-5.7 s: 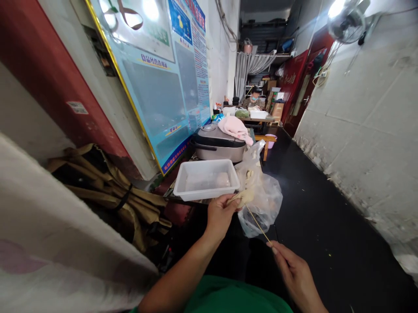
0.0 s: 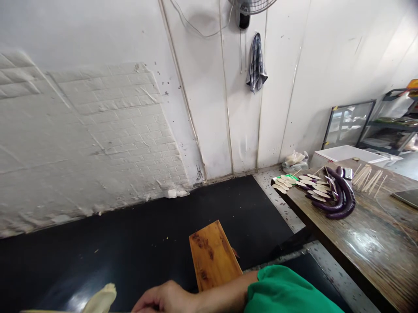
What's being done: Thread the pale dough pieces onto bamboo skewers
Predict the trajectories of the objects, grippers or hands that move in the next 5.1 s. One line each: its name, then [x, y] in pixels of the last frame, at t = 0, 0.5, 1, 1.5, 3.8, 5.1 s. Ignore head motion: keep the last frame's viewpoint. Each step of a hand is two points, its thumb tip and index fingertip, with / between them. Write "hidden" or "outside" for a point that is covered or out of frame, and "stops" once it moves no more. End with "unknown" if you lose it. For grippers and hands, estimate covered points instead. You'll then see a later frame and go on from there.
bamboo skewer: hidden hidden outside hidden [262, 177] [252, 184]
pale oval dough slice: [100, 301] outside outside hidden [260, 170] [250, 176]

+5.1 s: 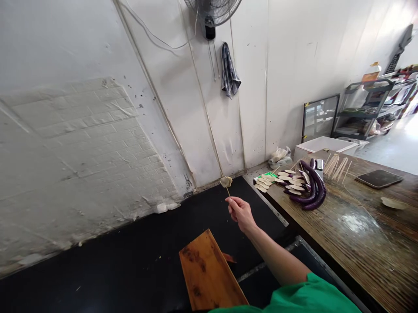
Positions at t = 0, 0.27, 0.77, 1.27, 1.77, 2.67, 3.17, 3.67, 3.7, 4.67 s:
bamboo skewer: [228, 190] [198, 210] [163, 230] [152, 256] outside hidden hidden hidden hidden hidden
pale oval dough slice: [226, 182] [190, 205] [163, 235] [142, 255] outside hidden hidden hidden hidden hidden
pale oval dough slice: hidden hidden [180, 271] [162, 288] outside hidden hidden hidden hidden hidden
right hand: [229, 198]/[226, 200] [204, 218]/[202, 222] [186, 250]/[184, 258] [248, 169]/[247, 171] outside unknown

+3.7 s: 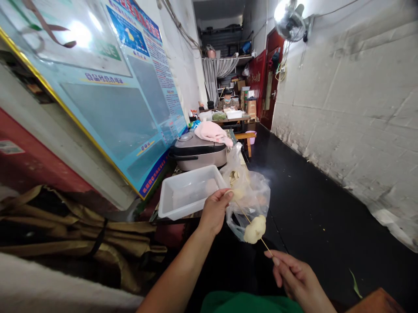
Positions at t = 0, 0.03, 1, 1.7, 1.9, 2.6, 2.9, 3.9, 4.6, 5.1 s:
bamboo skewer: [253, 227] [254, 227] [259, 226] [261, 227] [260, 226] [262, 226] [262, 226] [262, 227] stops
pale oval dough slice: [255, 230] [255, 229] [260, 230] [261, 228] [261, 228] [262, 228] [262, 227] [262, 227] [264, 233] [265, 234]
pale oval dough slice: [235, 194] [235, 194] [241, 193] [242, 193] [242, 193] [247, 196] [247, 195] [245, 199] [249, 202] [250, 202]
left hand: [235, 192]/[233, 191] [235, 192]/[233, 191] [241, 191]/[238, 189] [241, 193]/[241, 191] [241, 193]/[240, 191] [246, 197]/[246, 194] [244, 196]/[244, 194] [246, 197]/[243, 196] [249, 199]/[245, 198] [251, 200]/[247, 197]
right hand: [273, 258]/[261, 255] [274, 258]/[261, 255] [280, 260]/[264, 254] [283, 260]/[267, 256] [281, 258]/[268, 254] [283, 259]/[268, 254] [283, 259]/[268, 255] [281, 259]/[267, 250] [282, 261]/[275, 255] [278, 251]/[267, 243]

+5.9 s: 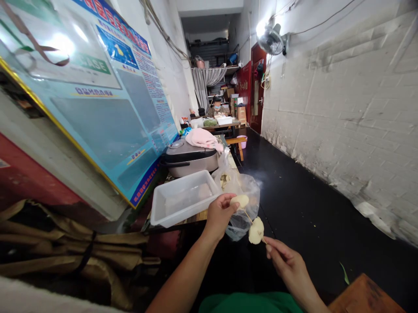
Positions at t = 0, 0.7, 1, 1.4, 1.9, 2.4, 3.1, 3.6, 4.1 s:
pale oval dough slice: [256, 230] [256, 231] [257, 230] [257, 230] [258, 229] [254, 226] [246, 222] [249, 214] [254, 213]
pale oval dough slice: [240, 202] [240, 204] [242, 204] [242, 204] [243, 204] [241, 200] [242, 200] [246, 204] [249, 204]
left hand: [241, 203]/[236, 196] [241, 200]/[238, 199] [243, 201]/[239, 200] [240, 202]/[238, 200] [241, 203]/[238, 201] [239, 196]/[239, 195] [240, 197]/[240, 196] [249, 201]/[247, 199] [251, 204]/[249, 199]
right hand: [266, 246]/[259, 239] [266, 245]/[259, 239] [267, 245]/[260, 238] [267, 246]/[260, 238] [267, 244]/[260, 237] [263, 241]/[257, 233] [253, 236]/[249, 230] [254, 229]/[249, 222] [256, 227]/[252, 220]

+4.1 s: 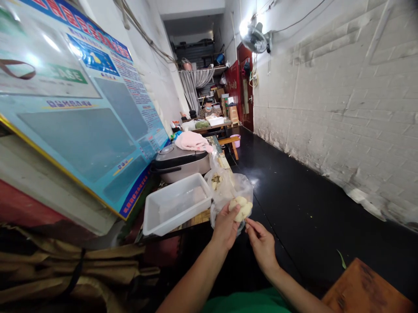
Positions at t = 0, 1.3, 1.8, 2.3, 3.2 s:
bamboo skewer: [243, 217] hidden [311, 270] [273, 243] [257, 241]
pale oval dough slice: [244, 212] hidden [308, 234] [277, 225] [260, 226]
pale oval dough slice: [238, 203] hidden [302, 219] [274, 213] [259, 215]

